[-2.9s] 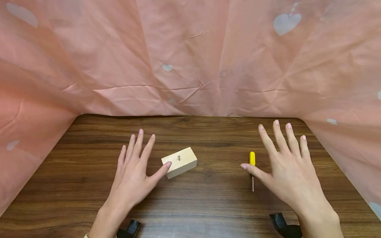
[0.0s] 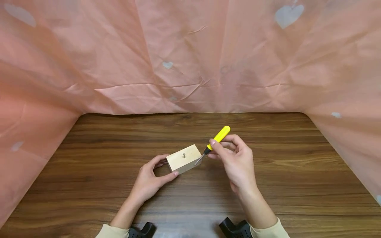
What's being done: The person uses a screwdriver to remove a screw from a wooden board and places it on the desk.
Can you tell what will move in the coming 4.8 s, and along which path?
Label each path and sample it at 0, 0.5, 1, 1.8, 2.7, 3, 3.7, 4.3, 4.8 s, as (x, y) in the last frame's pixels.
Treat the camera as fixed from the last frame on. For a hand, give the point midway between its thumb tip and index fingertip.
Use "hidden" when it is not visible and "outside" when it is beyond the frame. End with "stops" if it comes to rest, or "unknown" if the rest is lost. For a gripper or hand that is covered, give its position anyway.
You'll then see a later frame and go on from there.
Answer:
yellow-handled screwdriver: (215, 141) (202, 137) (192, 140) (191, 139) (184, 138) (186, 138) (190, 136) (182, 138) (183, 137)
right hand: (217, 142) (203, 138) (193, 141) (187, 139) (183, 139) (185, 139) (189, 139) (182, 140) (181, 141)

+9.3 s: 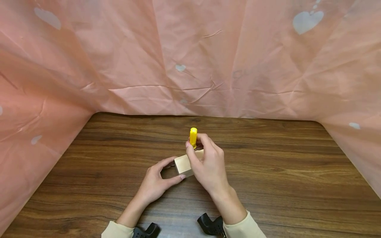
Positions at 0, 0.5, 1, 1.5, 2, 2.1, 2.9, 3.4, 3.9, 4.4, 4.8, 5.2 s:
right hand: (192, 141) (197, 136) (193, 137) (195, 137) (195, 135) (196, 134) (195, 137) stops

